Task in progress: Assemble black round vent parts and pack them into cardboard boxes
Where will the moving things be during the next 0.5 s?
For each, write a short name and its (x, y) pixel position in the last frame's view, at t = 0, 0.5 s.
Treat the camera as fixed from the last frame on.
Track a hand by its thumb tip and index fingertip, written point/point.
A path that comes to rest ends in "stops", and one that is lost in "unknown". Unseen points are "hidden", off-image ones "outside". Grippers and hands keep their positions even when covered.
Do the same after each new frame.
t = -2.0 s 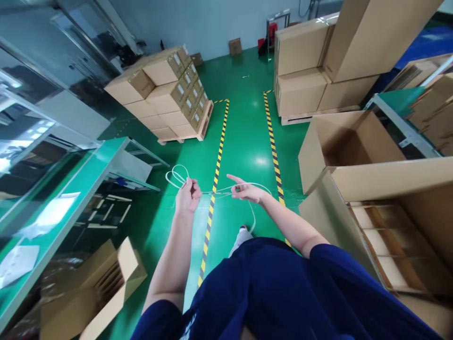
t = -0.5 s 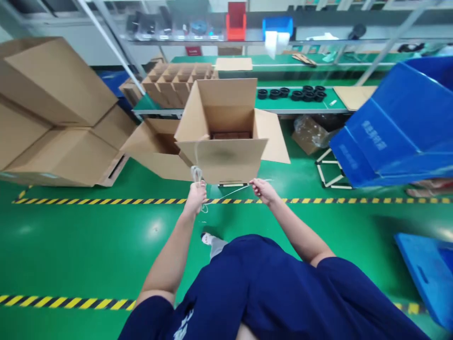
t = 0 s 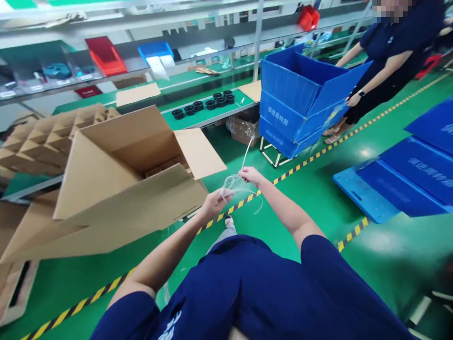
white plastic strap: (235, 185) (246, 155)
left hand: (229, 197)/(232, 197) (240, 155)/(238, 156)
right hand: (234, 173)/(238, 175) (233, 136)/(235, 141)

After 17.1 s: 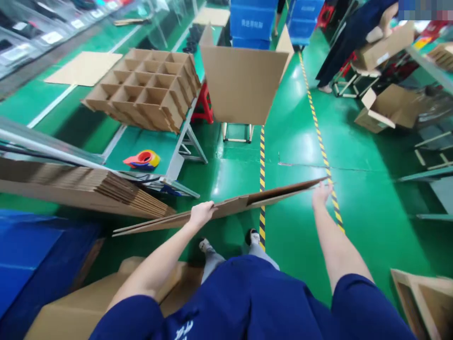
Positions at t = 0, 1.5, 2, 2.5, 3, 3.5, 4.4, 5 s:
folding brown cardboard carton: (225, 207) (245, 181) (247, 166) (245, 173) (237, 193) (229, 187) (237, 185) (232, 184)
left hand: (214, 208)/(211, 209) (192, 194)/(185, 189) (229, 194)/(219, 178) (230, 189)/(228, 178) (219, 194)/(213, 187) (231, 216)/(233, 214) (232, 189)/(225, 186) (227, 173)/(220, 169)
right hand: (316, 184)/(317, 179) (299, 171)/(292, 164) (285, 156)/(278, 145) (280, 162)/(276, 146) (234, 188)/(227, 181) (231, 198)/(223, 196) (249, 200)/(242, 193) (259, 204)/(251, 200)

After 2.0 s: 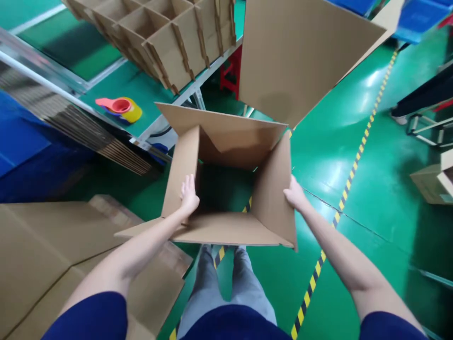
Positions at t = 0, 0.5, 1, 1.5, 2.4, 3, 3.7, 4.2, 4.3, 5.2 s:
folding brown cardboard carton: (228, 181) (223, 187) (209, 200) (202, 190) (212, 193) (208, 187) (212, 183) (228, 193) (228, 194) (213, 198)
left hand: (193, 201)/(191, 177) (201, 193)/(207, 180) (190, 191)/(190, 179) (175, 232)/(181, 228) (203, 196)/(198, 187) (208, 173)/(204, 164) (246, 171)/(245, 160) (244, 173)/(244, 164) (235, 175)/(233, 166) (207, 191)/(204, 180)
right hand: (283, 194)/(284, 173) (273, 198)/(280, 174) (208, 194)/(206, 181) (200, 203)/(193, 195) (215, 218)/(214, 205) (225, 228)/(219, 218) (241, 216)/(238, 204) (250, 201)/(254, 188) (250, 200)/(254, 187) (105, 124)/(126, 120)

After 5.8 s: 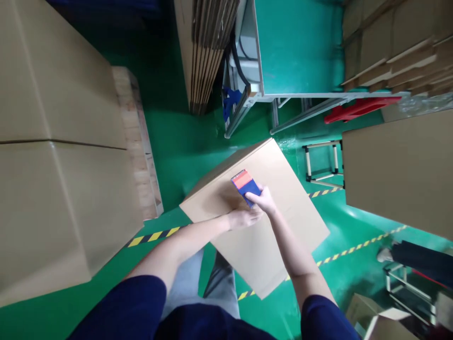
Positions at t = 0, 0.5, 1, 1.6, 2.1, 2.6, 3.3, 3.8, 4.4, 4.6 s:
folding brown cardboard carton: (256, 217) (261, 218) (257, 211) (260, 206) (278, 217) (270, 211) (311, 240) (300, 234) (285, 218) (289, 217)
red and blue tape dispenser: (247, 187) (244, 187) (254, 206) (252, 205) (269, 225) (306, 268) (314, 286) (297, 272) (305, 277) (309, 285)
left hand: (252, 218)/(260, 219) (244, 169)/(239, 171) (217, 143)/(213, 144) (234, 157)/(230, 166) (237, 161)/(231, 158) (259, 169)/(249, 153) (300, 250)/(301, 239) (288, 274)/(285, 261) (291, 260)/(286, 252) (305, 255)/(297, 244)
right hand: (243, 195)/(246, 193) (243, 195)/(243, 192) (251, 210)/(258, 216) (250, 205)/(257, 213) (271, 229)/(276, 234) (307, 272)/(312, 279) (314, 290)/(316, 293) (296, 273)/(292, 270) (309, 280)/(301, 279) (316, 289)/(303, 281)

